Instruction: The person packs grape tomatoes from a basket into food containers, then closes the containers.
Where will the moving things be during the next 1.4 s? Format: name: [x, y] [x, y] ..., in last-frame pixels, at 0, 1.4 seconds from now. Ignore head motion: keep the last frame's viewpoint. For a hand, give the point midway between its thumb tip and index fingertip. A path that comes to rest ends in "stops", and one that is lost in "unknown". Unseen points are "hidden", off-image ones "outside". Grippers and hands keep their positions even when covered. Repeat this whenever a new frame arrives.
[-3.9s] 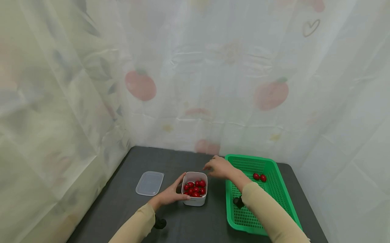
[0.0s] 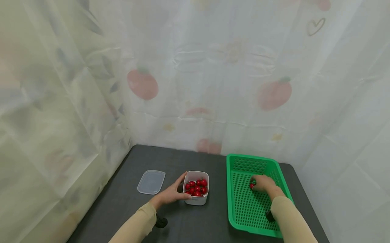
red grape tomato: [252, 186] [246, 174]
right hand: [248, 186] [241, 175]

